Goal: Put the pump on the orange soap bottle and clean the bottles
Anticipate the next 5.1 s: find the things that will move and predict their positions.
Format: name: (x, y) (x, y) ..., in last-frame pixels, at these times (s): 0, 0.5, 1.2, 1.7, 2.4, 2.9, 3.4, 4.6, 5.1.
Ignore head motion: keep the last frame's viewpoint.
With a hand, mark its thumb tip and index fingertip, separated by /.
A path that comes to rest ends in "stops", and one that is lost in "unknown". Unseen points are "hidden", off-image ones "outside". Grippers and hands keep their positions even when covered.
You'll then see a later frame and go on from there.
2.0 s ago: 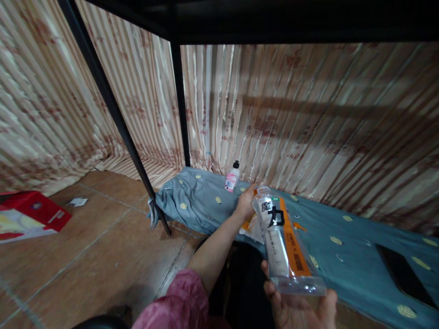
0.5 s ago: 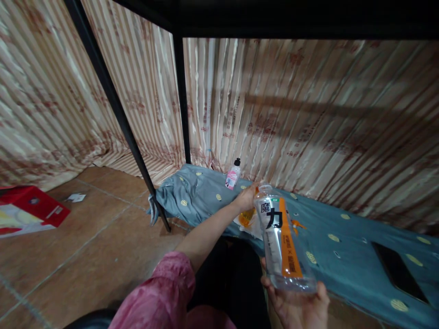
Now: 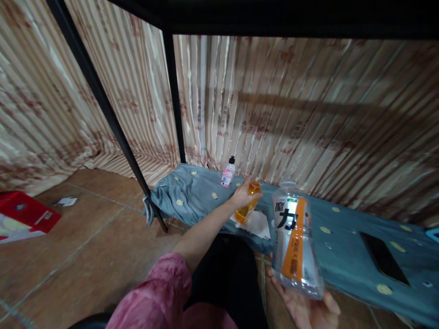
clear plastic bottle with orange label: (294, 242) (288, 243) (265, 234) (230, 219) (219, 187) stops
orange pump with tube: (289, 221) (289, 221) (289, 221) (289, 221) (289, 221) (289, 221) (286, 221) (317, 179) (305, 148)
left hand: (262, 196)/(255, 179) (261, 196)/(254, 184) (245, 197)/(238, 184) (233, 221)/(228, 210) (225, 193)/(216, 184) (226, 198)/(215, 185) (230, 220)/(224, 206) (253, 210)/(247, 195) (253, 210)/(245, 194)
right hand: (330, 286)/(299, 259) (309, 291)/(291, 266) (272, 283)/(271, 254) (225, 258)/(238, 227) (219, 264)/(227, 243) (231, 259)/(236, 243) (286, 228)/(292, 227) (322, 177)/(317, 179) (300, 153)/(304, 144)

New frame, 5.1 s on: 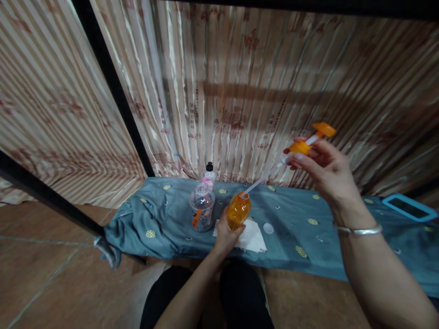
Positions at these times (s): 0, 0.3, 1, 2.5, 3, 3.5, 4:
orange pump with tube: (299, 150) (247, 185) (247, 191) hidden (246, 191) stops
right hand: (293, 157)/(295, 144) (244, 197)/(240, 186) (241, 203)/(240, 190) unknown

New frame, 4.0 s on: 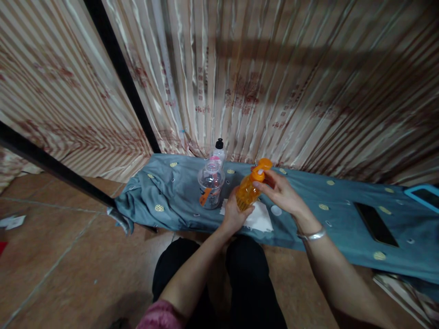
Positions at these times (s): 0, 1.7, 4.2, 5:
orange soap bottle: (248, 191) (249, 191) (261, 184) (259, 193)
orange pump with tube: (260, 172) (260, 173) (273, 170) (275, 173)
white paper tissue: (258, 218) (258, 218) (271, 190) (276, 194)
left hand: (253, 207)/(241, 187) (254, 208)/(238, 184) (273, 217)/(255, 189) (258, 211)/(252, 189)
right hand: (253, 183)/(251, 176) (261, 194)/(261, 184) (258, 180)/(277, 166) (261, 184)/(269, 174)

